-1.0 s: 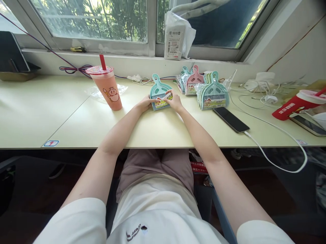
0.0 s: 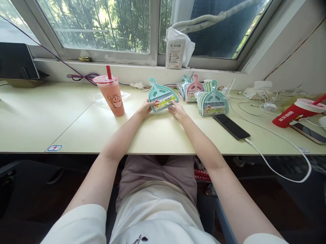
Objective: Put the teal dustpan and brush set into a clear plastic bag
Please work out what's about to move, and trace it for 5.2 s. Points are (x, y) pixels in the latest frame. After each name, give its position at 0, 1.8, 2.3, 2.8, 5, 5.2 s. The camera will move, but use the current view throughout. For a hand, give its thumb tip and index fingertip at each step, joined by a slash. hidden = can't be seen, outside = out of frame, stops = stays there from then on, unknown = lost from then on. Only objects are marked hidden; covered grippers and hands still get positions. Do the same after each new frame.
teal dustpan and brush set: (161, 96) (170, 101) (170, 102) stops
colorful paper label card: (164, 103) (173, 103) (172, 104) stops

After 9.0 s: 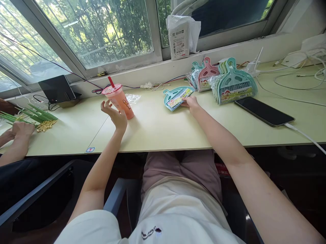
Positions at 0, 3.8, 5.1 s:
left hand: (121, 111)/(112, 100) (161, 161)/(166, 154) (139, 99)/(140, 96)

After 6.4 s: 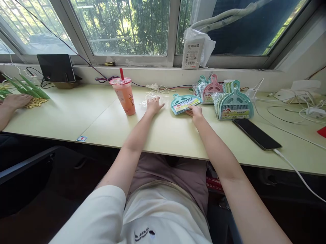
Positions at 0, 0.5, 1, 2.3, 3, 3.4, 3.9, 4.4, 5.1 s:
teal dustpan and brush set: (184, 103) (180, 101) (180, 103) (177, 96) (184, 90) (184, 90) (187, 92) stops
colorful paper label card: (186, 105) (184, 103) (184, 104) (182, 101) (187, 99) (187, 99) (189, 100) stops
clear plastic bag: (151, 99) (154, 98) (158, 94) (164, 80) (173, 84) (172, 84) (177, 85) (181, 87) (183, 88)
left hand: (163, 104)/(161, 100) (155, 102)/(157, 103) (155, 98)/(158, 99) (162, 88)/(164, 87) (179, 98)/(180, 98) (178, 102)/(179, 96) (181, 107)/(181, 99) stops
right hand: (189, 107)/(190, 104) (187, 105)/(187, 103) (186, 107)/(187, 103) (182, 101)/(185, 100) (188, 99)/(190, 98) (187, 99)/(190, 97) (190, 99)/(193, 99) (199, 99)/(199, 101) (197, 96)/(198, 96)

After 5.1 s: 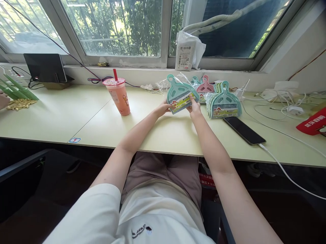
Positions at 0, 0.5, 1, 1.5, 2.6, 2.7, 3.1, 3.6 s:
teal dustpan and brush set: (180, 94) (180, 94) (183, 93) (180, 92) (175, 95) (166, 94) (170, 94) (172, 98)
colorful paper label card: (182, 102) (181, 99) (184, 98) (181, 99) (176, 101) (169, 97) (172, 98) (173, 102)
clear plastic bag: (176, 88) (176, 92) (181, 93) (179, 92) (175, 96) (165, 93) (169, 94) (171, 98)
left hand: (175, 108)/(175, 100) (176, 103)/(177, 100) (178, 104)/(183, 105) (177, 99)/(178, 97) (168, 101)/(170, 100) (161, 99)/(161, 97) (162, 101)/(163, 99) (165, 103)/(167, 102)
right hand: (190, 96)/(191, 96) (182, 101)/(186, 98) (185, 100)/(189, 99) (182, 101)/(186, 97) (182, 102)/(181, 101) (186, 102)/(185, 96) (185, 100)/(186, 94) (186, 98)/(187, 99)

